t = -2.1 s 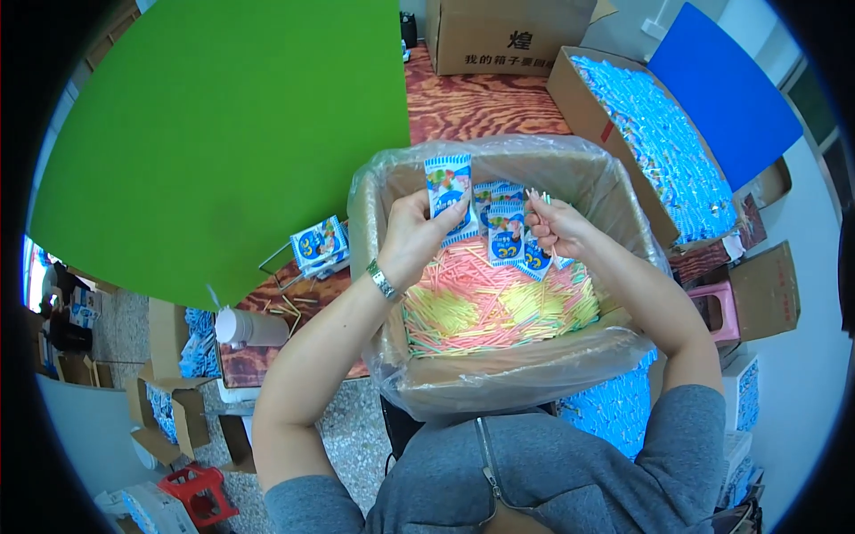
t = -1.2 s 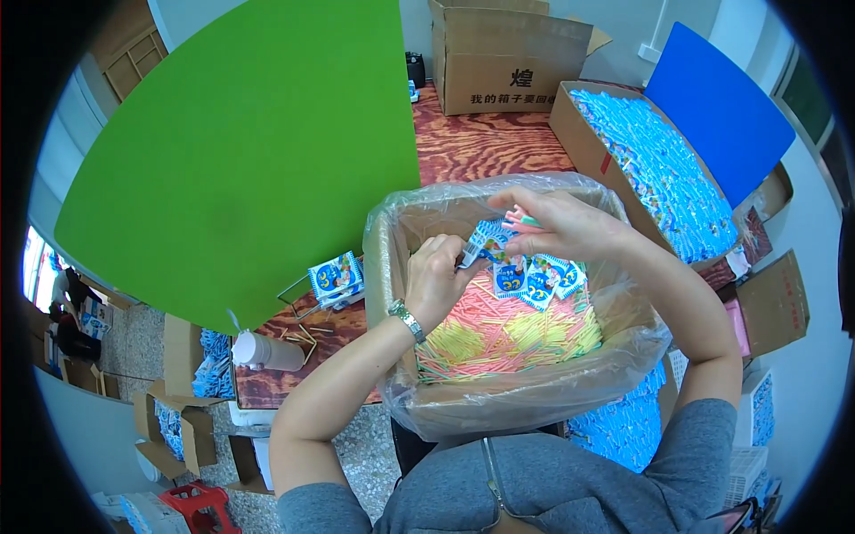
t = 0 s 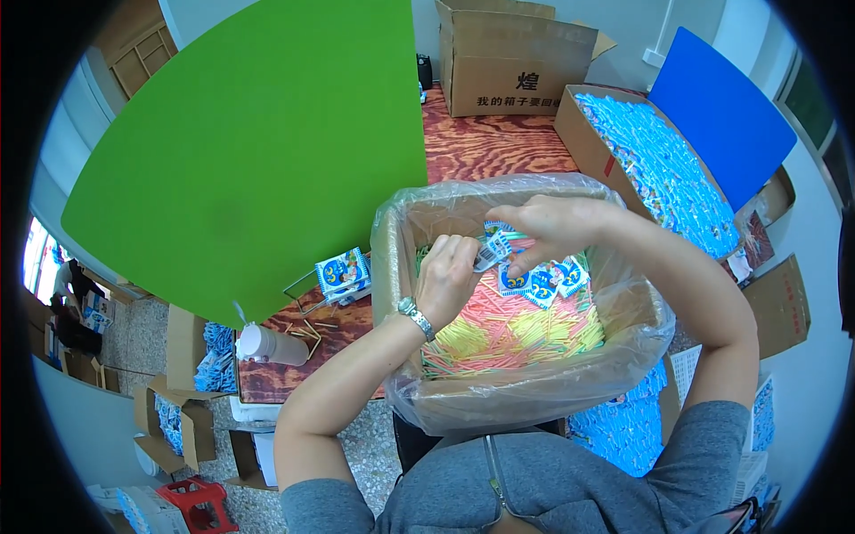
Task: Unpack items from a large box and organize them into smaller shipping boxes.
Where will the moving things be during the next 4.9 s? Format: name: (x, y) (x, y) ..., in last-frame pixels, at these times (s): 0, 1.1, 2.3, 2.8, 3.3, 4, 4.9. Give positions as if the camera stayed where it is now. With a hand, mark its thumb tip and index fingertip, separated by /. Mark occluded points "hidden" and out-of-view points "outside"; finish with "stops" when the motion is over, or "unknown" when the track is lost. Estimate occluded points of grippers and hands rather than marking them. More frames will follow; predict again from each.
blue and white candy packet: (489, 254) (489, 247) (482, 244) (500, 315) (482, 314) (494, 316) (494, 316)
left hand: (479, 263)/(476, 252) (496, 261)/(479, 248) (493, 261)/(484, 243) (470, 283)/(472, 264) (385, 256)/(366, 213) (426, 255)/(384, 213) (388, 215)/(391, 229)
right hand: (512, 274)/(496, 213) (496, 236)/(480, 182) (483, 219)/(474, 157) (497, 307)/(484, 279) (500, 328)/(484, 316) (409, 198)/(400, 179) (449, 290)/(446, 283)

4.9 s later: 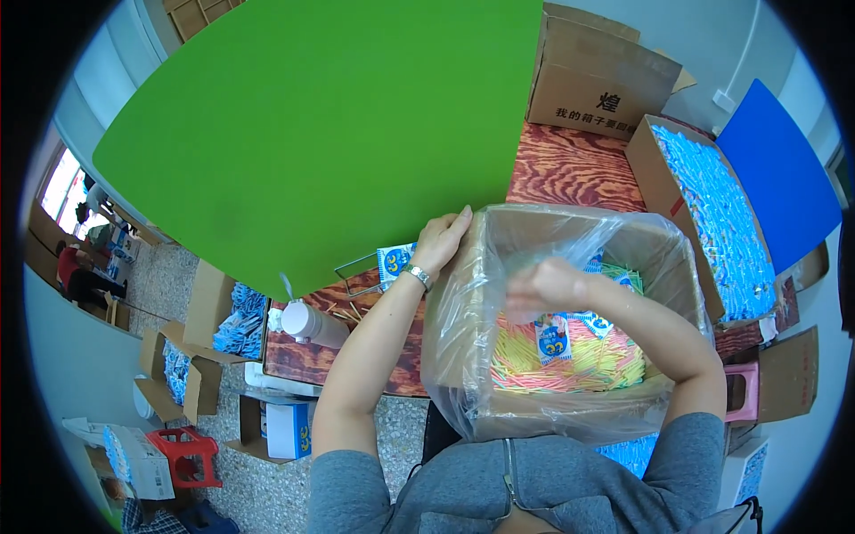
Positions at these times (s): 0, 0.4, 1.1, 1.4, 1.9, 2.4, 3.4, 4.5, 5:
left hand: (469, 213)/(465, 227) (491, 233)/(476, 212) (493, 229)/(481, 206) (482, 237)/(480, 210) (490, 231)/(478, 207) (486, 234)/(475, 211) (488, 228)/(473, 211) (491, 230)/(481, 218) (489, 234)/(481, 216)
right hand: (519, 303)/(517, 295) (490, 208)/(491, 200) (506, 241)/(507, 234) (487, 213)/(492, 206) (488, 225)/(479, 196) (486, 208)/(492, 198) (488, 222)/(490, 207) (484, 196)/(494, 180) (484, 192)/(495, 176)

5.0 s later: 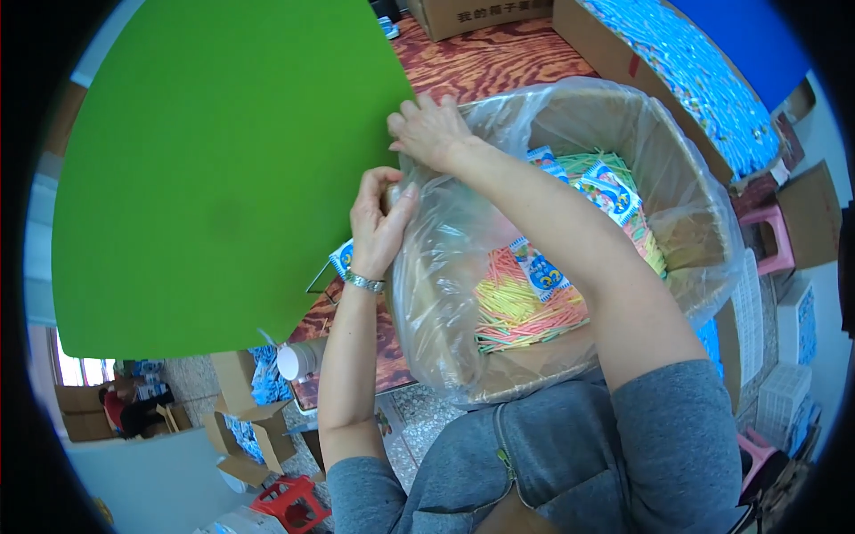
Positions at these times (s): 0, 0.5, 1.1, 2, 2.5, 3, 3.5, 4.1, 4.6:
clear plastic liner bag: (561, 240) (566, 247) (559, 246) (598, 246) (566, 243) (575, 235) stops
large cardboard box with red lettering: (566, 254) (570, 260) (567, 260) (600, 258) (571, 254) (577, 246) (571, 245) (566, 252) (560, 250)
left hand: (414, 193)/(398, 178) (435, 239)/(418, 201) (351, 171)/(351, 179) (447, 159)/(439, 120) (576, 109)/(569, 98) (623, 164)/(623, 158) (626, 108)/(624, 97) (611, 108)/(614, 101) (602, 103)/(604, 98)
right hand: (396, 146)/(401, 123) (395, 165)/(389, 142) (423, 157)/(410, 140) (666, 103)/(661, 77) (667, 116)/(668, 109) (670, 110)/(668, 114) (644, 116)/(645, 104) (632, 118)/(631, 109) (629, 118)/(628, 108)

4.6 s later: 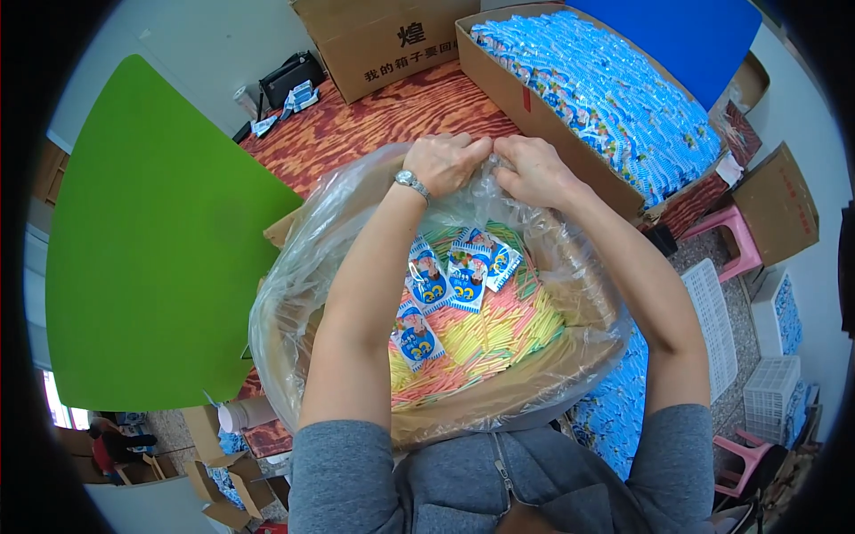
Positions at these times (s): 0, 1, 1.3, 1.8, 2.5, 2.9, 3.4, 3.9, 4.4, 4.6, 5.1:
clear plastic liner bag: (444, 300) (469, 305) (440, 277) (408, 263) (465, 333) (452, 333) (442, 333) (438, 333) (439, 347) (439, 329) (457, 314)
large cardboard box with red lettering: (448, 314) (455, 337) (455, 337) (455, 337) (455, 337) (455, 337) (443, 339) (444, 340) (445, 337) (450, 366) (498, 393)
left hand: (475, 157)/(477, 151) (543, 392)/(568, 330) (496, 334)/(483, 334) (461, 348)/(465, 303) (536, 460)/(557, 445) (501, 440)/(531, 422) (461, 430)/(490, 416) (464, 418)/(486, 403) (472, 470)/(491, 459) (456, 436)/(459, 404) (469, 436)/(487, 424)
right hand: (499, 169)/(501, 156) (611, 288)/(620, 256) (624, 243)/(624, 237) (623, 287)/(639, 240) (606, 398)/(616, 385) (591, 347)/(607, 324) (575, 366)/(601, 328) (568, 353)/(610, 308) (590, 356)/(613, 325) (588, 359)/(602, 332) (615, 369)/(613, 356)

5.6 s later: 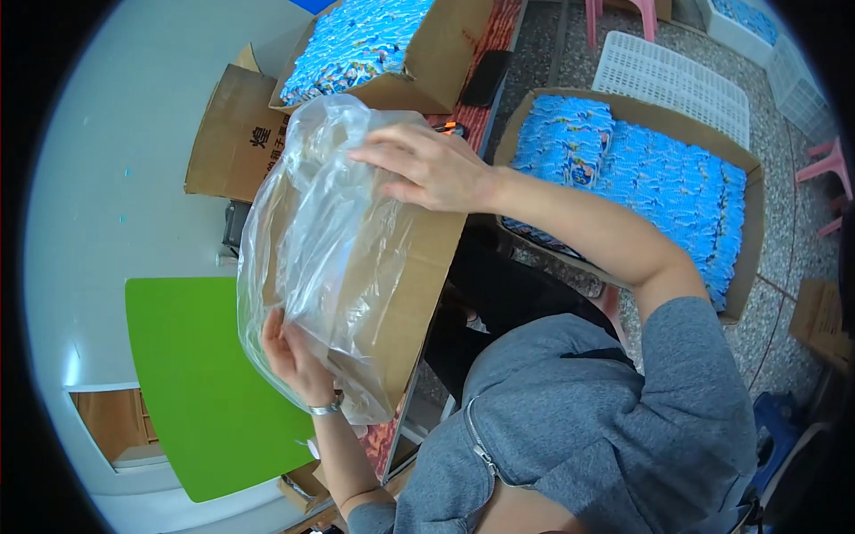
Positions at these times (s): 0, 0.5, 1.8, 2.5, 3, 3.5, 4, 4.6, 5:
clear plastic liner bag: (327, 247) (320, 247) (322, 160) (291, 221) stops
large cardboard box with red lettering: (381, 287) (386, 270) (339, 254) (316, 302) (290, 357) (311, 348) (316, 357) (333, 329) (337, 333)
orange and black utility knife: (449, 129) (449, 129) hidden (483, 172) (432, 329) (372, 385) (370, 388) hidden hidden
left hand: (287, 327)/(287, 315) (389, 333)/(357, 268) (362, 343)/(313, 314) (349, 329)/(311, 299) (290, 379)/(243, 388) (331, 378)/(328, 372) (342, 380)/(339, 365) (362, 407)/(349, 395) (358, 411)/(344, 398)
right hand: (387, 191)/(356, 155) (378, 190)/(372, 163) (455, 133)/(450, 118) (506, 166)/(501, 161) (480, 304)/(457, 293) (426, 352)/(392, 360) (422, 355)/(390, 361) (487, 328)/(470, 305) (545, 350)/(527, 330)

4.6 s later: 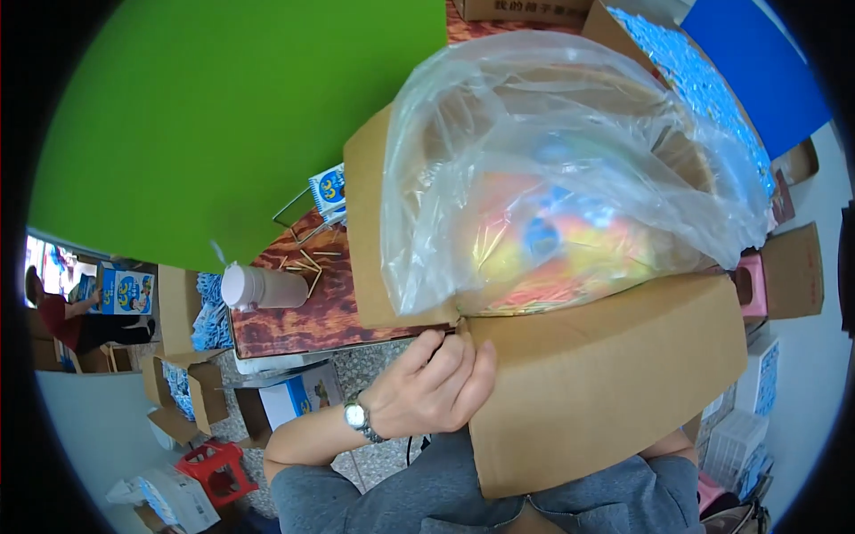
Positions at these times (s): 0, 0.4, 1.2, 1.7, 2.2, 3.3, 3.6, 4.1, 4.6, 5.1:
large cardboard box with red lettering: (561, 267) (543, 265) (535, 239) (586, 248) (594, 248) (602, 236) (598, 233) (586, 222) (560, 201) (568, 208)
orange and black utility knife: hidden hidden (516, 315) (519, 328) (509, 332) (581, 329) (604, 327) (639, 317) (678, 302) (693, 288)
left hand: (470, 371)/(482, 348) (463, 373)/(474, 348) (508, 311)/(484, 237) (515, 305)/(483, 269) (507, 311)/(493, 276) (478, 304)/(468, 287) (460, 301)/(455, 278) (451, 304)/(435, 258) (405, 293)/(388, 252) (418, 297)/(401, 250)
right hand: (580, 382)/(586, 353) (567, 423)/(572, 399) (541, 337)/(516, 317) (540, 346)/(515, 328) (534, 353)/(507, 328) (589, 352)/(581, 327) (610, 348)/(606, 323) (640, 338)/(642, 314) (678, 324)/(681, 299) (695, 309)/(698, 283)

